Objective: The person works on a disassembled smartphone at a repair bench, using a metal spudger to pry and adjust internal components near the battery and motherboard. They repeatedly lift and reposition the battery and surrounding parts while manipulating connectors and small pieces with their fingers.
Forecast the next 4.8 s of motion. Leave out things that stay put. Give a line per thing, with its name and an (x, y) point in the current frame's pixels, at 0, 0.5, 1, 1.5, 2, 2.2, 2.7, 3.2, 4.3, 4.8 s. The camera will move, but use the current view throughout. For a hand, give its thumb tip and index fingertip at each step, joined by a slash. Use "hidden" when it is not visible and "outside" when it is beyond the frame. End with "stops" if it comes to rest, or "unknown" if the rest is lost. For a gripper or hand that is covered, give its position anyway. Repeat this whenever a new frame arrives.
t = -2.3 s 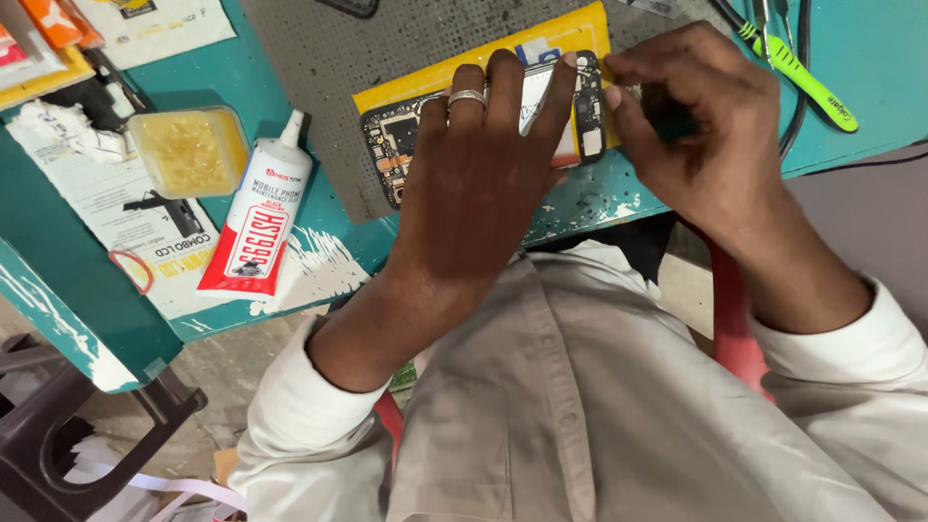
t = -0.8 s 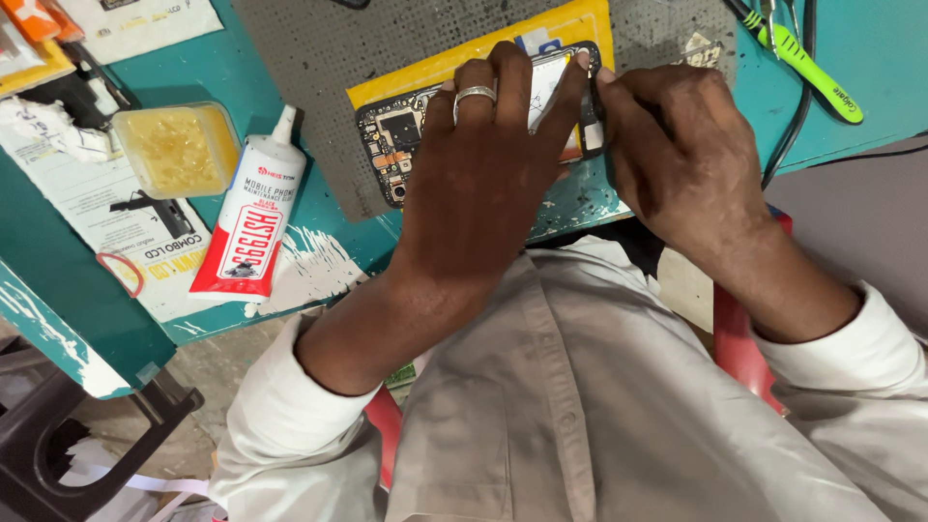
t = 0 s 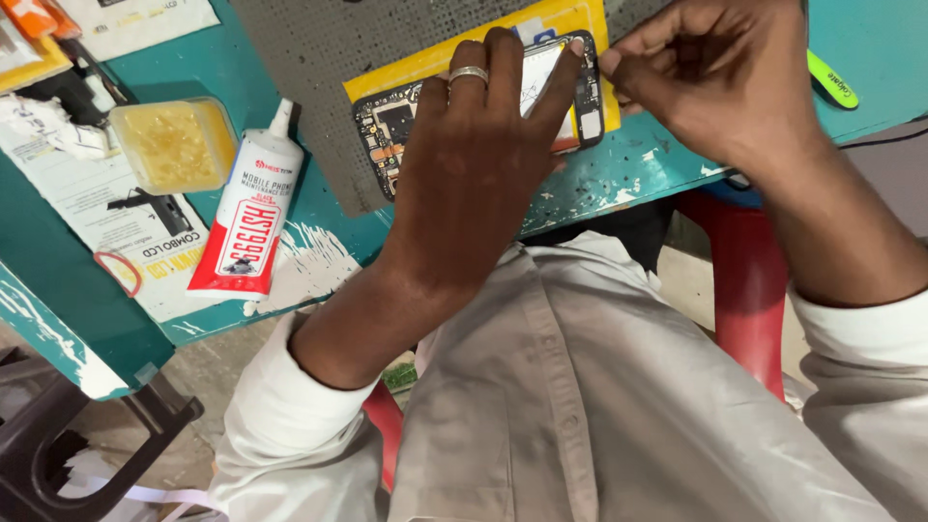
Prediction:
left hand: (553, 159)/(571, 34) (563, 161)/(566, 36) (557, 154)/(561, 36) (553, 155)/(565, 34) (552, 163)/(562, 42) (558, 150)/(567, 36) (554, 149)/(565, 41) (544, 131)/(562, 42) (543, 166)/(542, 43) (550, 168)/(546, 40)
right hand: (614, 53)/(619, 56) (614, 63)/(617, 49) (624, 58)/(617, 52) (610, 58)/(613, 55) (624, 59)/(607, 52) (618, 66)/(612, 59) (607, 61)/(599, 59) (618, 74)/(613, 80) (599, 65)/(574, 38) (583, 50)/(586, 35)

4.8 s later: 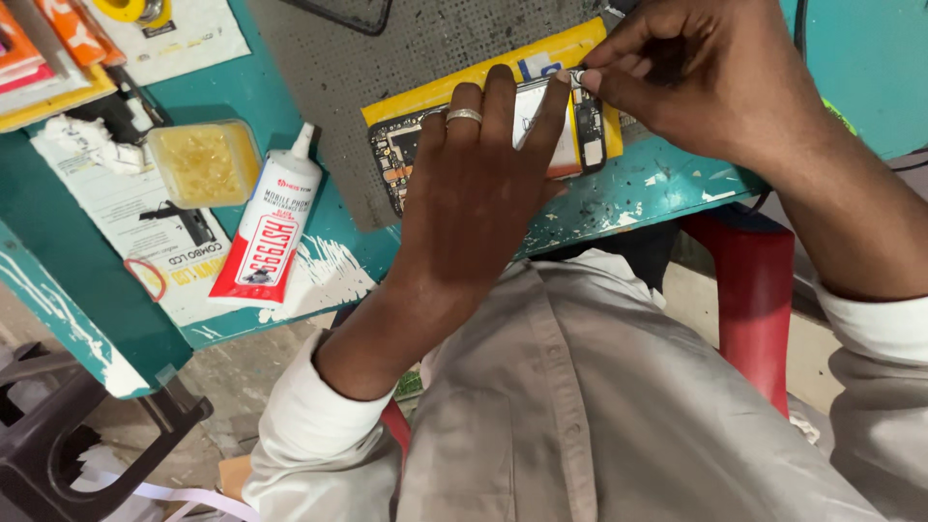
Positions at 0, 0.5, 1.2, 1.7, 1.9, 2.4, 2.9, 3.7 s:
left hand: (558, 189)/(556, 70) (549, 179)/(550, 72) (553, 183)/(553, 76) (551, 193)/(553, 80) (551, 192)/(553, 78) (548, 196)/(552, 77) (548, 196)/(553, 81) (543, 206)/(540, 66)
right hand: (592, 79)/(595, 66) (585, 82)/(597, 79) (577, 88)/(606, 76) (552, 82)/(564, 71) (558, 82)/(568, 77) (572, 66)/(576, 64) (550, 77)/(561, 65) (605, 140)/(577, 81)

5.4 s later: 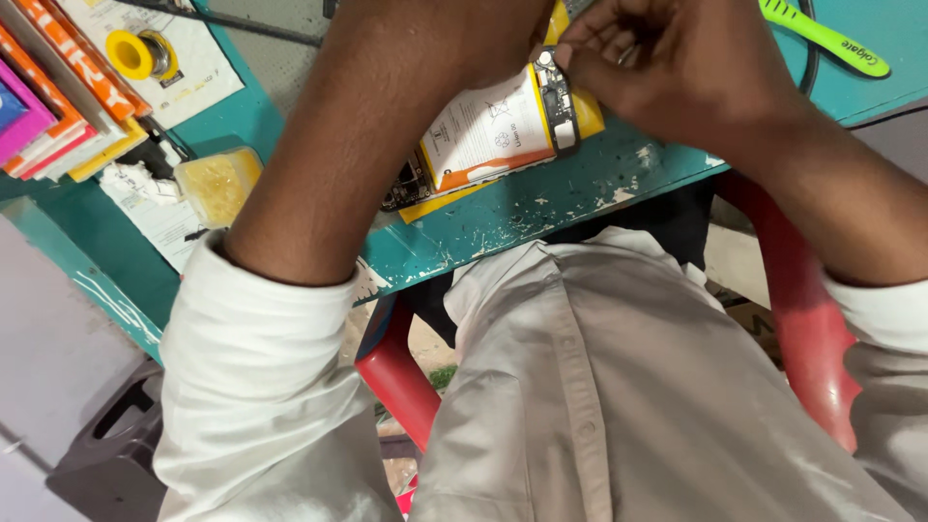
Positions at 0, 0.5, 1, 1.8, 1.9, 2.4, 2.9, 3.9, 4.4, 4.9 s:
opened smartphone with exposed battery: (471, 135) (495, 133) (515, 131) (473, 134) (473, 134) (474, 134) (477, 134) (463, 132) stops

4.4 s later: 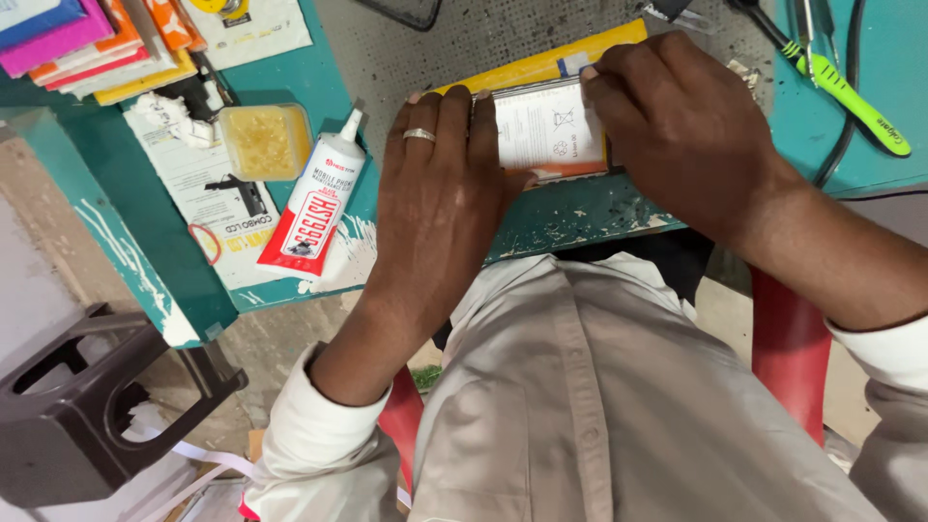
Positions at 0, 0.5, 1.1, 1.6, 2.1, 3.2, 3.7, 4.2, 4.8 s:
black phone back frame with camera cover: (399, 12) (399, 12) (399, 12) (399, 12) (399, 12) (399, 12) hidden hidden (533, 129)
left hand: (527, 182)/(483, 97) (463, 155)/(459, 110) (484, 85)/(474, 78) (486, 83)/(481, 80) (554, 67)/(546, 57) (332, 111)/(329, 95) (211, 280)/(202, 282) (258, 273)/(243, 265) (409, 223)/(385, 195)
right hand: (617, 117)/(588, 70) (579, 189)/(598, 81) (582, 189)/(594, 83) (581, 190)/(591, 82) (584, 189)/(591, 80) (656, 119)/(687, 45) unknown

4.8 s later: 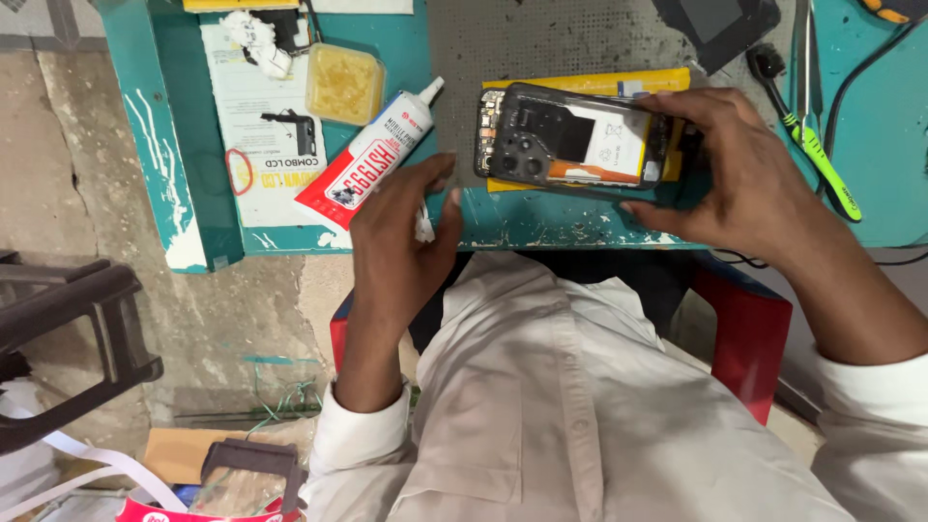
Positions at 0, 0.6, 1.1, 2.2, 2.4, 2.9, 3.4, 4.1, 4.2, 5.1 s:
opened smartphone with exposed battery: (566, 141) (569, 139) (583, 126) (619, 209) (619, 210) (588, 188) (560, 154) (555, 116) (562, 121) (548, 162)
black phone back frame with camera cover: (580, 139) (553, 134) (565, 114) (611, 188) (611, 186) (579, 167) (545, 135) (527, 102) (539, 108) (536, 153)
left hand: (452, 197)/(443, 162) (503, 183)/(487, 127) (502, 166)/(487, 121) (552, 189)/(568, 162) (552, 188)/(571, 162) (520, 170)/(534, 153) (474, 147)/(490, 126) (463, 136)/(472, 107) (467, 136)/(479, 104) (476, 102)/(473, 100)
right hand: (635, 214)/(661, 99) (620, 194)/(620, 92) (612, 212)/(679, 116) (631, 83)/(607, 97) (621, 77)/(604, 103) (630, 148)/(619, 141) (659, 179)/(642, 175) (620, 205)/(619, 197) (622, 203)/(613, 188) (600, 178)/(598, 152)

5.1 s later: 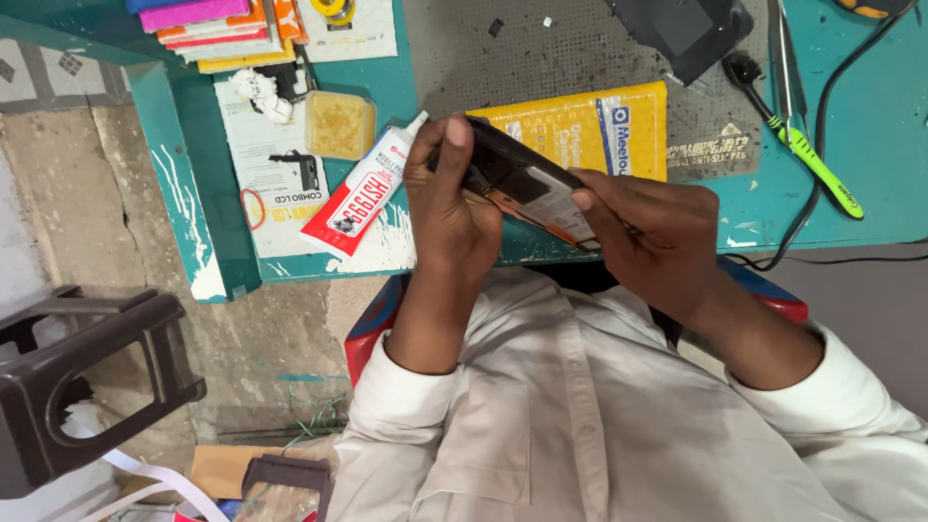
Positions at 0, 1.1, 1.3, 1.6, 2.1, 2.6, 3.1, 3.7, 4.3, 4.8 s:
opened smartphone with exposed battery: (529, 181) (571, 141) (574, 140) (565, 145) (558, 150) (607, 155) (621, 161) (617, 147) (593, 114) (622, 93)
black phone back frame with camera cover: (515, 174) (565, 124) (567, 123) (559, 129) (553, 133) (616, 138) (636, 155) (631, 144) (622, 116) (615, 67)
left hand: (458, 130)/(458, 128) (529, 143)/(549, 122) (534, 146)/(548, 128) (534, 142)/(543, 131) (526, 143)/(539, 124) (586, 186)/(571, 145) (563, 197)/(562, 156) (513, 179)/(511, 140) (478, 155)/(480, 133) (587, 298)/(578, 281)
right hand: (580, 193)/(575, 169) (647, 138)/(629, 135) (648, 139)/(632, 131) (639, 148)/(630, 136) (625, 163)/(626, 143) (654, 105)/(648, 97) (634, 146)/(654, 140) (679, 122)/(686, 128) (718, 68)/(693, 62) (643, 69)/(637, 19)

